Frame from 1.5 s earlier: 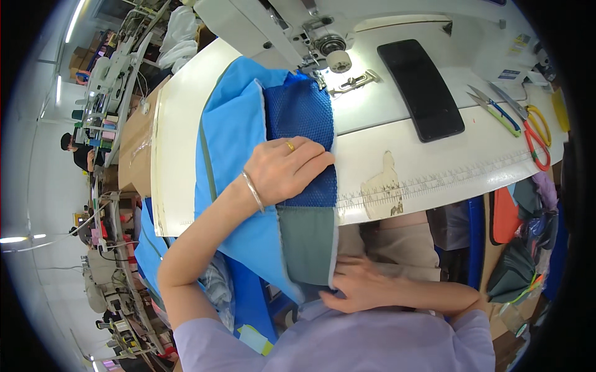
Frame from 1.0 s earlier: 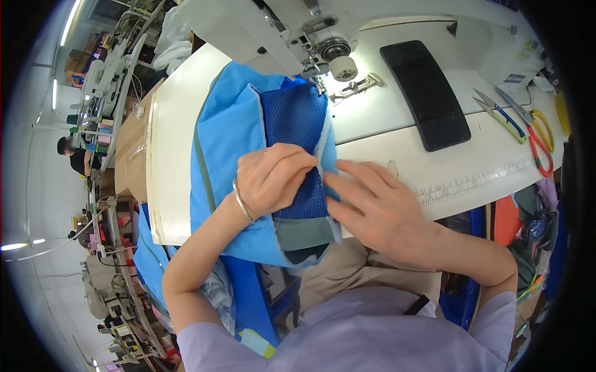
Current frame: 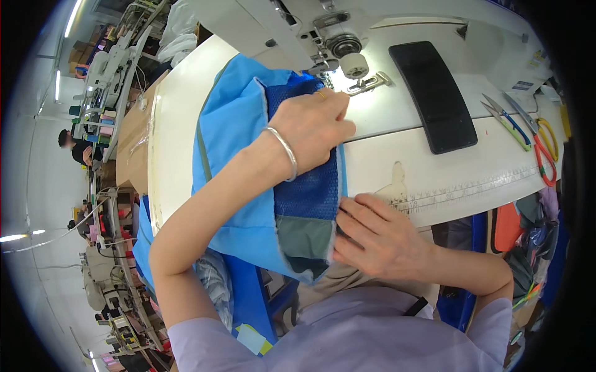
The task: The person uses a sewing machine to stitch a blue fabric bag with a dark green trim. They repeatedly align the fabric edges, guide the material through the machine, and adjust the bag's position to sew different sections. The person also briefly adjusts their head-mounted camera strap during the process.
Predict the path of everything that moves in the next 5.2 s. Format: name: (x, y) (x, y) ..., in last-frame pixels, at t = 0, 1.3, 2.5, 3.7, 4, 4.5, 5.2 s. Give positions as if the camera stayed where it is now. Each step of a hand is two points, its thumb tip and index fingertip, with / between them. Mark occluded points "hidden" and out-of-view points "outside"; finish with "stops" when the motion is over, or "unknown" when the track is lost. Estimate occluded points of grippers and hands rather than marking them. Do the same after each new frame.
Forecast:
blue fabric bag with green trim and mesh: (268, 167) (264, 159) (262, 152) (261, 154) (262, 148) stops
left hand: (327, 131)/(336, 134) (321, 181)/(314, 189) (307, 165)/(320, 137) (314, 171)/(336, 137) (316, 157)/(336, 124) (309, 131)/(330, 101) (322, 179)/(342, 149)
right hand: (337, 250)/(344, 233) (360, 213)/(344, 195) (356, 189)/(350, 173) (366, 186)/(361, 164) (366, 173)/(358, 150) (363, 167)/(353, 142) (371, 182)/(375, 176)

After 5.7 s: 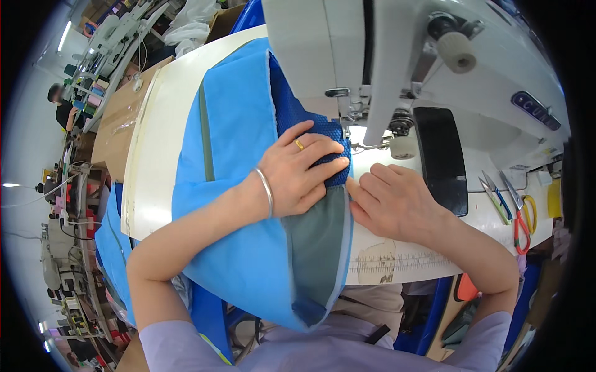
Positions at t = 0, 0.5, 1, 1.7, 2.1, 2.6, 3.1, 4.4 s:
blue fabric bag with green trim and mesh: (261, 181) (252, 186) (258, 185) (272, 200) (275, 201) (270, 200) (261, 192) (257, 179)
left hand: (312, 184)/(345, 163) (327, 284)/(352, 267) (314, 255)/(337, 237) (299, 186)/(321, 178) (297, 190)/(327, 178) (302, 196)/(333, 183) (306, 203)/(339, 185) (320, 156)/(340, 148)
right hand: (357, 201)/(357, 192) (342, 178)/(347, 175) (360, 194)/(363, 187) (350, 225)/(356, 217) (352, 229)/(363, 221) (348, 229)/(360, 219) (357, 225)/(362, 220) (359, 210)/(366, 206)

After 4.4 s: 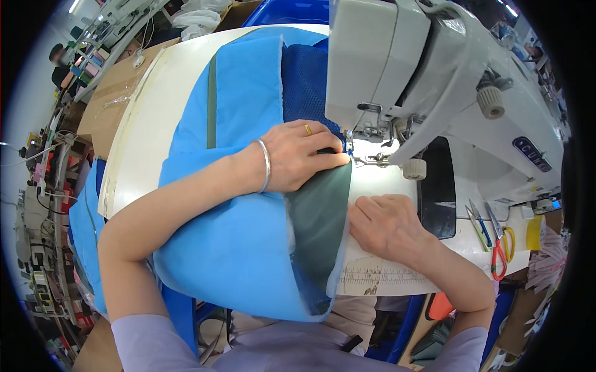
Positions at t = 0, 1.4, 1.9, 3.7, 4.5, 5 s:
blue fabric bag with green trim and mesh: (253, 177) (250, 162) (250, 159) (231, 208) (251, 222) (248, 220)
left hand: (320, 164)/(342, 159) (312, 150)/(341, 156) (308, 149)/(345, 160) (282, 108)/(269, 90) (327, 185)/(338, 189) (313, 271)/(319, 271)
right hand: (351, 222)/(359, 219) (343, 219)/(355, 216) (345, 218)/(356, 213) (268, 295)/(268, 291) (264, 327)/(279, 333) (268, 328)/(281, 333)

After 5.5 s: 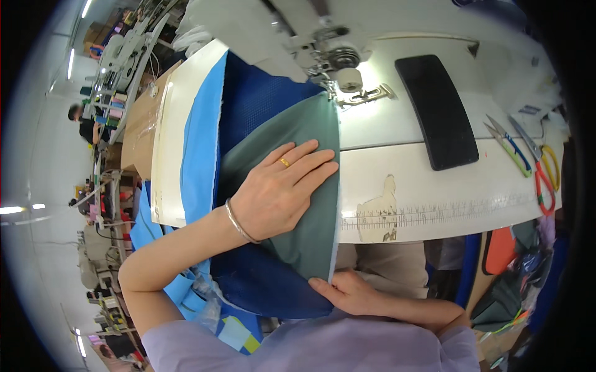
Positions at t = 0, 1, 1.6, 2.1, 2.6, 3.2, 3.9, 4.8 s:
blue fabric bag with green trim and mesh: (261, 186) (259, 158) (243, 166) (260, 187) (258, 192) (260, 171) (256, 186) (267, 185)
left hand: (301, 187)/(331, 165) (295, 131)/(309, 117) (186, 136)/(198, 148) (126, 293)/(105, 278) (281, 112)/(267, 89) (315, 138)/(335, 138) (327, 249)/(336, 254) (347, 254)/(345, 209)
right hand: (309, 282)/(324, 295) (333, 246)/(319, 270) (251, 252)/(264, 228) (300, 322)/(294, 312) (298, 317)/(294, 304) (322, 266)/(317, 253) (308, 299)/(316, 300) (315, 297)/(313, 285)

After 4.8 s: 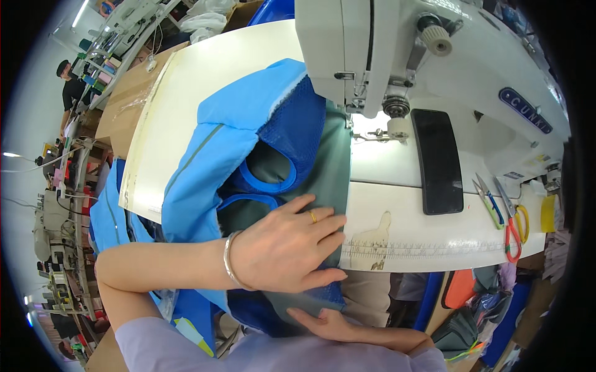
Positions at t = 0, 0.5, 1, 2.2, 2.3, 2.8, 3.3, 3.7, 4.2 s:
blue fabric bag with green trim and mesh: (259, 195) (260, 176) (261, 182) (259, 173) (262, 170) (259, 161) (245, 160) (224, 183) (255, 183)
left hand: (336, 277)/(339, 235) (338, 221)/(343, 183) (271, 277)/(301, 246) (308, 226)/(337, 190) (312, 216)/(339, 180) (322, 167)/(342, 144) (281, 319)/(295, 316) (136, 153)/(146, 144) (306, 227)/(337, 200)
right hand: (288, 313)/(285, 301) (288, 289)/(285, 281) (290, 292)/(289, 286) (305, 284)/(302, 295) (311, 276)/(305, 290) (349, 284)/(342, 267) (233, 217)/(245, 212) (287, 323)/(271, 318) (309, 281)/(303, 269)

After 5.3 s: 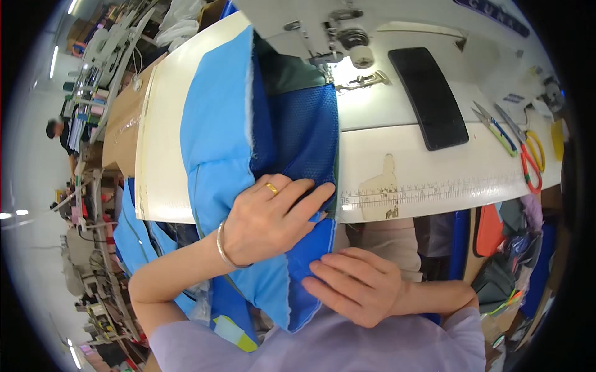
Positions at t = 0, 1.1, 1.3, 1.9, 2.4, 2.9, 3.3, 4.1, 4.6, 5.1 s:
blue fabric bag with green trim and mesh: (261, 172) (261, 164) (258, 161) (261, 153) (263, 138) (261, 140) (265, 140) (272, 149) stops
left hand: (304, 217)/(322, 187) (304, 209)/(329, 166) (299, 209)/(327, 167) (320, 222)/(339, 168) (316, 181)/(339, 123) (303, 155)/(330, 106) (305, 152)/(325, 131) (302, 131)/(316, 112) (294, 141)/(317, 125) (295, 137)/(316, 127)
right hand: (323, 293)/(313, 277) (345, 203)/(339, 183) (352, 205)/(344, 184) (364, 209)/(351, 187) (366, 160)/(351, 140) (358, 160)/(348, 135) (353, 201)/(342, 179) (350, 194)/(347, 175) (352, 195)/(345, 173) (352, 194)/(343, 172)

